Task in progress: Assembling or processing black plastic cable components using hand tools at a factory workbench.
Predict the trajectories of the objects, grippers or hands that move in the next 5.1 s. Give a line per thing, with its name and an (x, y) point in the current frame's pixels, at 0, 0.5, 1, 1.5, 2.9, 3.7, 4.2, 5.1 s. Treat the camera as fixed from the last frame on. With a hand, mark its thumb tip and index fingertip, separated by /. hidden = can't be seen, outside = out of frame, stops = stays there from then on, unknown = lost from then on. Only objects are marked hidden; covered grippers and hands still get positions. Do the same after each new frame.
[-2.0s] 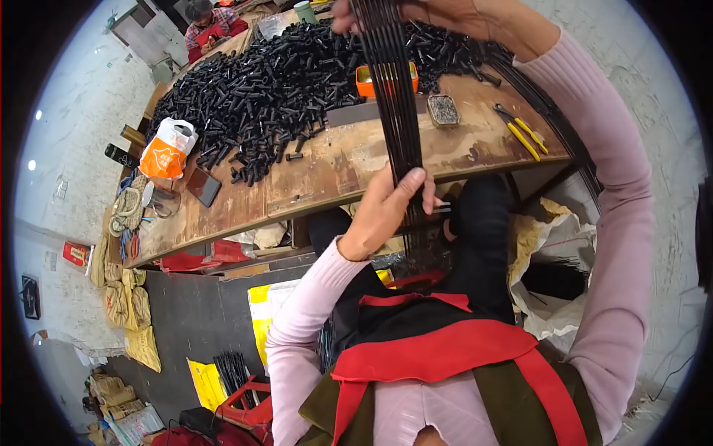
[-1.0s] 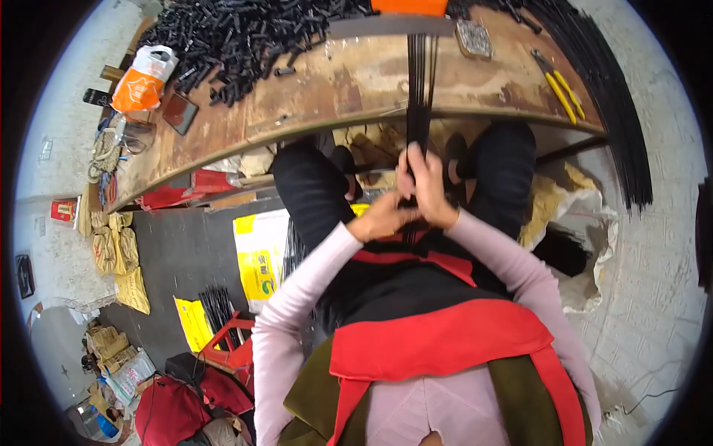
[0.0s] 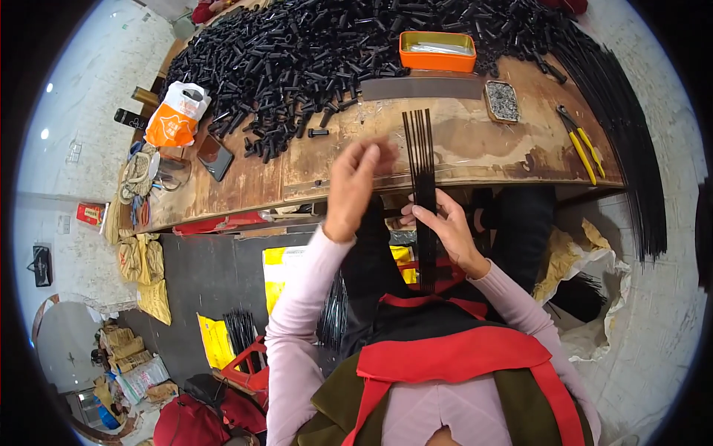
bundle of thin black ribs: (424, 206) (411, 207) (435, 196) (434, 197) (427, 330) (426, 335) stops
black plastic tubular runner: hidden hidden hidden (267, 79) (336, 241) (345, 254) (348, 252) (351, 253)
left hand: (379, 149)/(390, 139) (432, 135)/(459, 155) (306, 98)/(307, 93) (266, 68)/(262, 59) (344, 218)/(355, 213) (362, 239)/(371, 232) (364, 238)/(373, 229) (372, 241)/(377, 231)
right hand: (416, 209)/(411, 199) (403, 219)/(398, 207) (428, 205)/(422, 200) (425, 209)/(420, 207) (403, 282)/(400, 276) stops

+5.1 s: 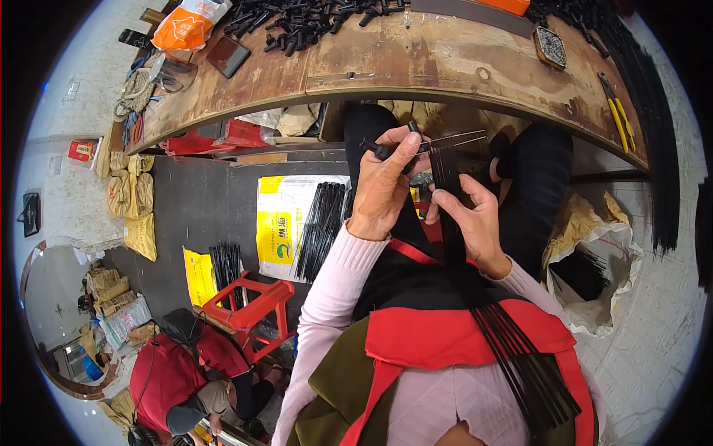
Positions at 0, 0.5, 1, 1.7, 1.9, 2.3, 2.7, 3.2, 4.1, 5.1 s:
black plastic tubular runner: (382, 152) (380, 153) (375, 166) (384, 168) (390, 168) (387, 167) (384, 166) (384, 167) (382, 177) (386, 171)
thin metal binding wire: (448, 140) (446, 140) (443, 144) (440, 145) (445, 144) (439, 146) (439, 146) (439, 146) (437, 159) (444, 156)
left hand: (411, 139)/(415, 132) (409, 140)/(413, 135) (415, 158)/(412, 135) (411, 156)/(419, 137) (410, 157)/(427, 146) (410, 162)/(421, 155) (406, 162)/(422, 153) (403, 161)/(419, 149) (406, 175)/(414, 172) (406, 171)/(422, 161)
right hand: (436, 194)/(432, 188) (434, 194)/(432, 187) (433, 193)/(430, 181) (440, 183)/(428, 176) (440, 185)/(428, 174) (442, 184)/(427, 167) (439, 189)/(424, 175) (443, 181)/(431, 178) (441, 193)/(424, 186) (436, 200)/(424, 183)

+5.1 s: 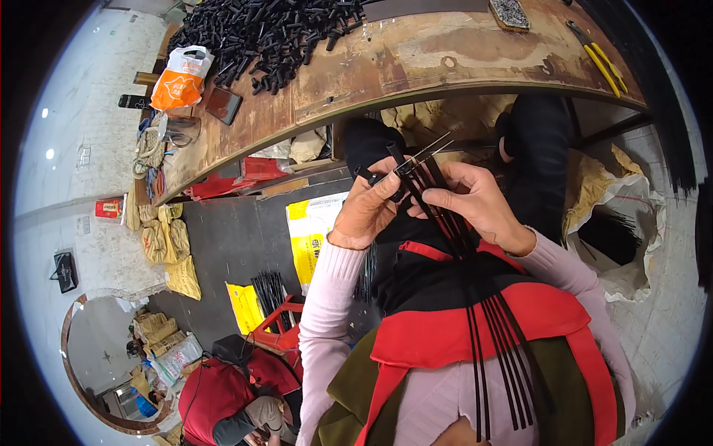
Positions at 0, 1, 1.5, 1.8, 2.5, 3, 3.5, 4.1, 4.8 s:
bundle of thin black ribs: (466, 259) (463, 256) (460, 254) (460, 255) (457, 247) stops
black plastic tubular runner: (377, 180) (376, 180) (382, 177) (344, 144) (387, 120) (389, 124) (386, 119) (393, 121) (387, 128)
left hand: (393, 175)/(409, 163) (397, 176)/(405, 169) (402, 166)/(420, 139) (365, 117)/(385, 87) (398, 137)/(391, 111) (397, 131)/(393, 113) (390, 130)/(386, 113) (395, 133)/(394, 109) (400, 164)/(385, 157)
right hand: (428, 195)/(416, 182) (432, 184)/(418, 181) (430, 182)/(415, 173) (432, 180)/(417, 176) (430, 175)/(415, 162) stops

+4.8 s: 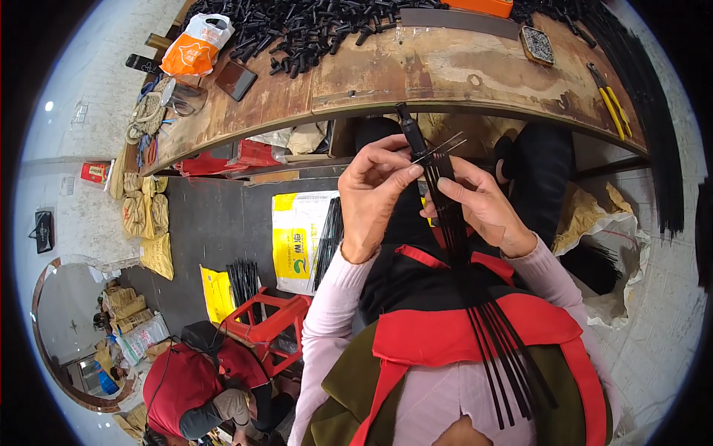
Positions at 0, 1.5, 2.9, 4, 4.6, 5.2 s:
bundle of thin black ribs: (459, 259) (409, 198) (400, 184) (403, 190) (398, 166) (400, 164)
black plastic tubular runner: (412, 132) (383, 123) (365, 120) (378, 117) (398, 92) (403, 88)
thin metal binding wire: (439, 151) (422, 143) (392, 134) (407, 132) (417, 115) (421, 109)
left hand: (418, 169)/(404, 160) (393, 162)/(391, 131) (372, 145)/(379, 126) (391, 142)/(397, 121) (419, 137)/(404, 122) (415, 131)/(402, 117)
right hand: (443, 180)/(425, 166) (418, 181)/(412, 167) (407, 162)/(399, 153) (415, 164)/(410, 158) (421, 155)/(422, 139) (427, 146)/(424, 137)

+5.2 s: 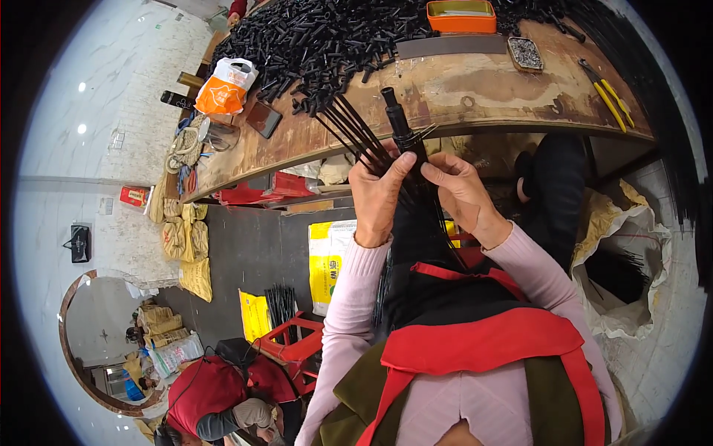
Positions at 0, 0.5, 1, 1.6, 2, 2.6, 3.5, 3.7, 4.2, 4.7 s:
bundle of thin black ribs: (403, 187) (406, 186) (407, 188) (409, 190) (405, 191) (405, 197) (398, 169) (422, 193) (448, 180) (441, 195)
black plastic tubular runner: (399, 119) (399, 124) (400, 123) (399, 122) (389, 127) (387, 135) (413, 167) (426, 158) (448, 147) (440, 156)
thin metal binding wire: (418, 136) (419, 140) (419, 138) (419, 141) (411, 146) (412, 155) (431, 164) (449, 174) (471, 170) (464, 178)
yellow-handled pliers: (605, 91) (605, 91) (605, 91) (605, 91) (605, 91) (605, 91) (605, 91) (609, 86) (574, 143) (510, 202)
left hand: (413, 157)/(402, 146) (415, 160)/(401, 150) (414, 156)/(411, 147) (423, 158)/(417, 148) (422, 158)/(415, 149) (419, 166)/(422, 159) (435, 178)/(447, 175) (453, 186)/(457, 183) (485, 178)/(480, 169) (469, 193)/(477, 172)
right hand: (427, 169)/(424, 161) (426, 173)/(427, 165) (425, 171)/(428, 168) (426, 170)/(431, 159) (424, 176)/(428, 169) (424, 176)/(423, 174) (451, 199)/(439, 195) (578, 108)/(586, 98) (572, 156)/(559, 158) (521, 206)/(496, 171)

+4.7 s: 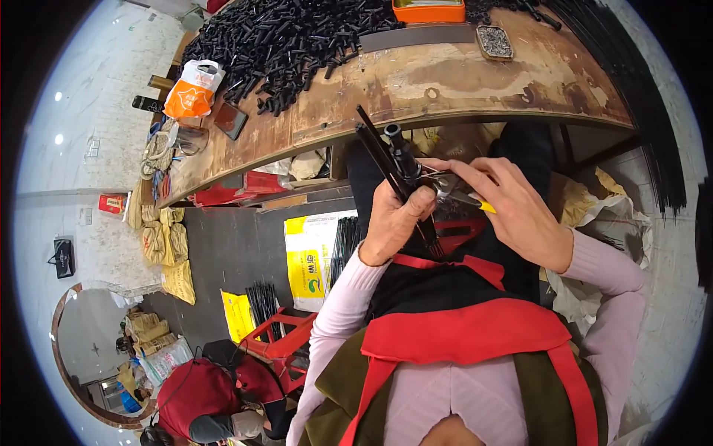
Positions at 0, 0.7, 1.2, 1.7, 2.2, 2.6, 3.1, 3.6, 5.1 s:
bundle of thin black ribs: (403, 192) (402, 219) (397, 197) (400, 183) (401, 179) (404, 177) (388, 184) (404, 179) (416, 181)
black plastic tubular runner: (401, 152) (418, 203) (407, 170) (407, 144) (408, 137) (411, 137) (395, 145) (408, 138) (427, 143)
thin metal binding wire: (427, 173) (436, 222) (425, 189) (424, 163) (425, 160) (430, 160) (413, 166) (428, 156) (445, 165)
yellow-handled pliers: (474, 198) (485, 233) (478, 215) (471, 169) (473, 167) (477, 177) (458, 189) (471, 167) (496, 186)
left hand: (432, 189)/(441, 166) (444, 230)/(452, 187) (437, 203)/(446, 174) (431, 184)/(446, 154) (431, 178)/(441, 161) (429, 177)/(434, 165) (414, 183)/(427, 184) (431, 173)/(433, 176) (446, 177)/(441, 176)
right hand: (489, 199)/(461, 165) (483, 272)/(474, 231) (495, 245)/(495, 214) (497, 189)/(493, 152) (493, 193)/(491, 163) (486, 194)/(493, 192) (465, 202)/(487, 220) (481, 186)/(509, 190) (498, 216)/(483, 183)

